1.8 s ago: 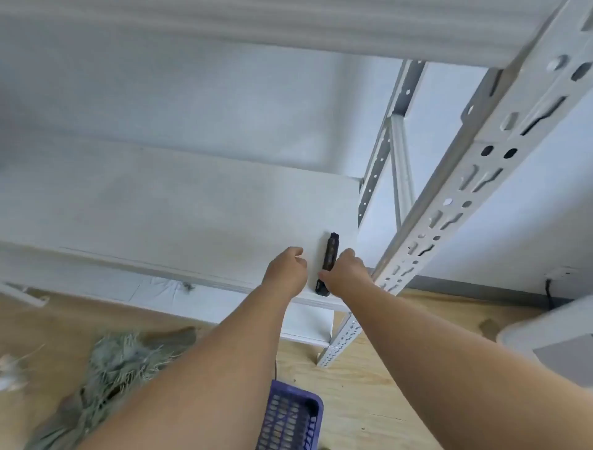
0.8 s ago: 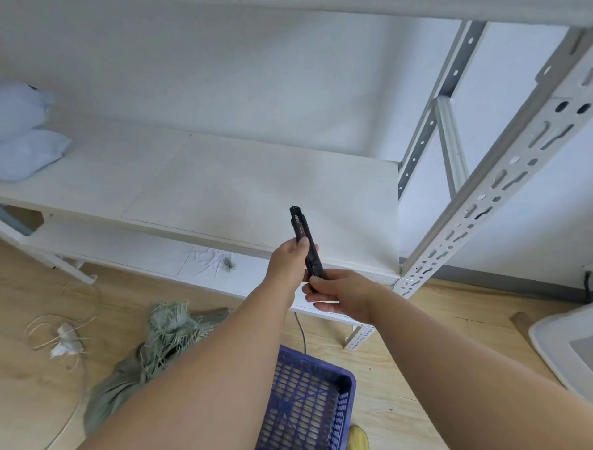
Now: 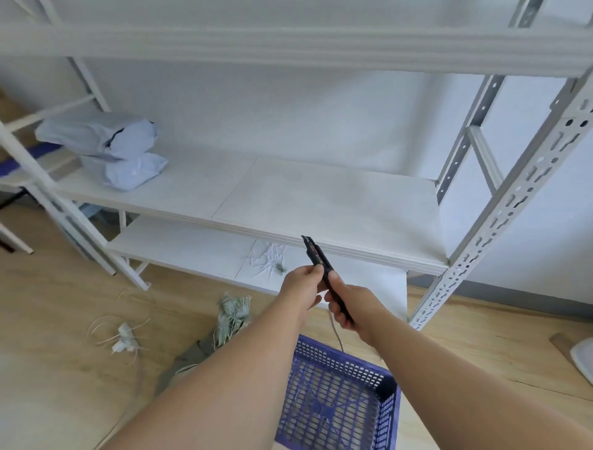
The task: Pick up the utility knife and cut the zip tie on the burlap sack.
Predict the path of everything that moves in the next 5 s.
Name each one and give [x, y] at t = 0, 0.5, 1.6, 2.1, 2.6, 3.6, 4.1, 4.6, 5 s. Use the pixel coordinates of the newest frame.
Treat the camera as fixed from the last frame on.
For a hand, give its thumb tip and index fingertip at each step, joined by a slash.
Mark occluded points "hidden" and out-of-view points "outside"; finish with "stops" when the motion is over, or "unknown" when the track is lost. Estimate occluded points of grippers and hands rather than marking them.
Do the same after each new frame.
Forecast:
black utility knife: [327, 277] [324, 336] [220, 369] [229, 363] [234, 326] [231, 323] [227, 319] [240, 327] [238, 324]
green woven sack: [204, 351] [204, 351] [204, 351] [204, 375] [220, 374] [217, 364] [219, 365] stops
left hand: [320, 268]/[331, 270] [315, 332]/[325, 331] [179, 378]/[192, 367] [221, 376]/[224, 355] [222, 332]/[223, 325] [222, 333]/[221, 321] [221, 332]/[221, 325] [215, 325]/[222, 325] [223, 334]/[227, 322]
right hand: [329, 270]/[326, 298] [313, 327]/[308, 348] [210, 374]/[209, 373] [223, 366]/[222, 358] [226, 329]/[224, 326] [227, 327]/[224, 330] [221, 327]/[223, 327] [231, 330]/[230, 330] [227, 329]/[231, 331]

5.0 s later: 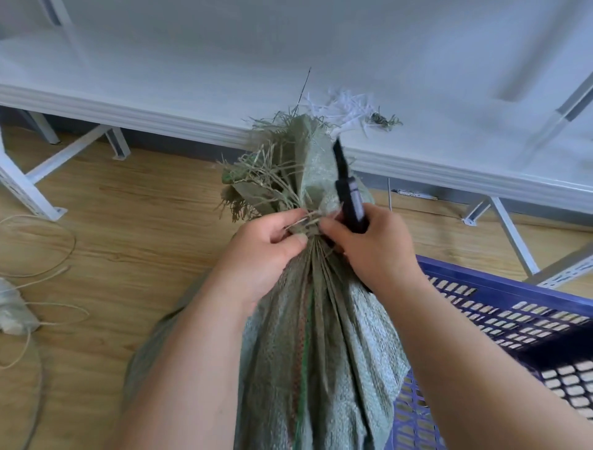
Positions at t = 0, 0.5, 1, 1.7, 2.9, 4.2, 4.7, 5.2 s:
black utility knife: [352, 204] [376, 238] [375, 237] [339, 235] [357, 234] [349, 257] [343, 258] [343, 260]
green woven sack: [296, 329] [299, 334] [301, 342] [297, 349] [300, 352] [304, 331] stops
left hand: [302, 240]/[307, 207] [326, 237]/[336, 232] [325, 266]/[325, 231] [317, 261]/[305, 224] [332, 268]/[324, 248] [324, 241]/[314, 226] [320, 241]/[313, 224] [318, 241]/[310, 224]
right hand: [318, 221]/[329, 227] [340, 226]/[341, 234] [345, 221]/[345, 229] [320, 257]/[320, 244] [325, 253]/[331, 253] [343, 254]/[352, 272] stops

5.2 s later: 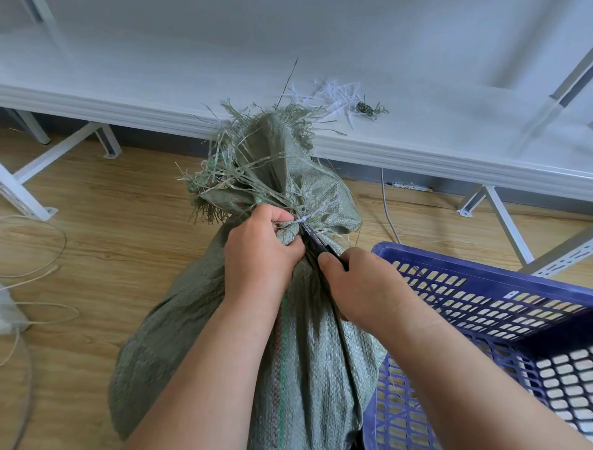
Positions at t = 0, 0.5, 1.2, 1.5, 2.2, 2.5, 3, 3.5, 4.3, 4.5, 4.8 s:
black utility knife: [322, 251] [321, 250] [324, 255] [323, 257] [332, 273] [335, 277] [333, 277] [337, 282] [343, 284] [341, 288] [360, 201]
green woven sack: [283, 325] [281, 326] [279, 326] [277, 328] [279, 332] [279, 334] [280, 336] [277, 337] [280, 340] [276, 338] [275, 337]
right hand: [322, 247]/[333, 267] [319, 240]/[332, 276] [318, 235]/[322, 276] [319, 237]/[319, 276] [320, 242]/[318, 279] [322, 243]/[319, 282] [321, 240]/[317, 280] [320, 243]/[314, 280] [323, 242]/[313, 277] [322, 242]/[309, 277] [323, 210]/[344, 219]

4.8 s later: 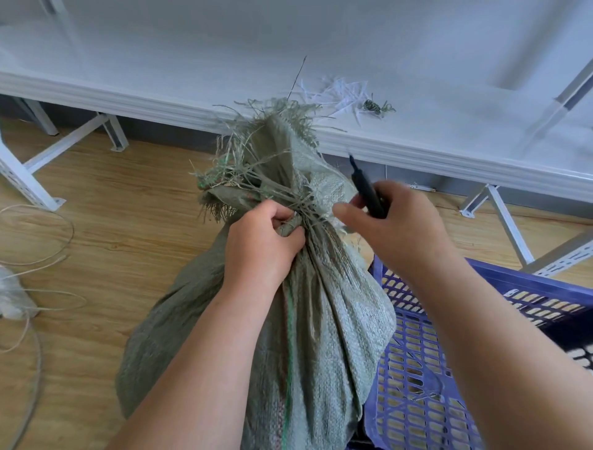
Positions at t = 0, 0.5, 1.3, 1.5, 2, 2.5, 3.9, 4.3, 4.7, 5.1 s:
black utility knife: [369, 195] [344, 208] [337, 218] [331, 219] [321, 207] [311, 189] [330, 160] [330, 170] [328, 173] [328, 175]
green woven sack: [283, 325] [286, 319] [289, 322] [287, 324] [284, 321] [280, 320] [295, 308] stops
white zip tie: hidden hidden hidden hidden hidden hidden [324, 117] [277, 159] [282, 157] [283, 155]
left hand: [301, 225]/[293, 214] [299, 217]/[295, 205] [278, 225]/[289, 204] [301, 237]/[297, 213] [264, 199]/[252, 179] [261, 189]/[245, 174] [253, 150]/[265, 144] [257, 161]/[265, 162] [239, 129]/[246, 119] [270, 155]/[275, 150]
right hand: [332, 202]/[352, 212] [320, 208]/[319, 201] [312, 217]/[318, 222] [299, 219]/[317, 222] [315, 228]/[320, 209] [284, 206]/[305, 185] [290, 140]/[289, 150] [294, 141]/[287, 150] stops

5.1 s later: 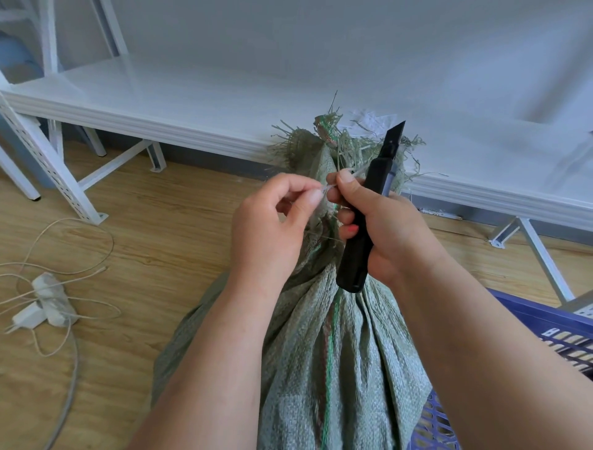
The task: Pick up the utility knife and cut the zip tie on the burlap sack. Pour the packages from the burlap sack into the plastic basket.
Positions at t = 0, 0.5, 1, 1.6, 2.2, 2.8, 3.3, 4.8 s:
black utility knife: [369, 208] [407, 205] [341, 200] [386, 187] [511, 192] [500, 163] [452, 230] [560, 417]
green woven sack: [317, 339] [317, 339] [317, 339] [317, 339] [317, 339] [317, 339] [305, 327] [310, 340]
white zip tie: [327, 188] [264, 162] [301, 170] [235, 160] [431, 175] [449, 159] [460, 150] [460, 150]
left hand: [317, 189]/[322, 185] [230, 174]/[232, 166] [274, 172]/[273, 162] [216, 164]/[214, 157] [467, 113]/[477, 109] [457, 153]/[463, 144] [344, 174]/[323, 139] [435, 307]/[437, 273]
right hand: [337, 177]/[326, 183] [374, 181]/[381, 177] [302, 182]/[302, 193] [358, 163]/[355, 163] [458, 178]/[452, 184] [479, 155]/[475, 155] [423, 219]/[421, 217] [525, 371]/[514, 366]

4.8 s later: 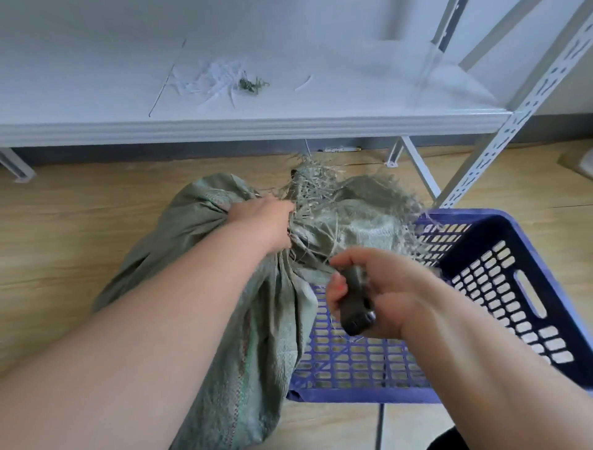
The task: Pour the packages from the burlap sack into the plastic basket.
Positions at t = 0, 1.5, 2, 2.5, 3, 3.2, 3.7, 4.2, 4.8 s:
black utility knife: [355, 297] [363, 243] [378, 194] [341, 237] [238, 190] [250, 176] [247, 170] [260, 190] [285, 128]
green woven sack: [236, 302] [248, 315] [239, 306] [249, 306] [248, 314] [256, 311] [246, 305] [247, 327] [227, 315]
left hand: [289, 240]/[291, 209] [298, 259]/[299, 247] [289, 241]/[285, 245] [180, 217]/[170, 212] [129, 278]/[129, 272] [122, 247]/[127, 248] [197, 165]/[199, 166] [193, 170]/[204, 170] [157, 165]/[169, 165]
right hand: [325, 271]/[329, 269] [348, 259]/[356, 254] [359, 211]/[367, 202] [326, 253]/[335, 242] [230, 207]/[225, 200] [234, 201]/[231, 202] [216, 193]/[226, 166] [249, 214]/[253, 202] [278, 164]/[268, 132]

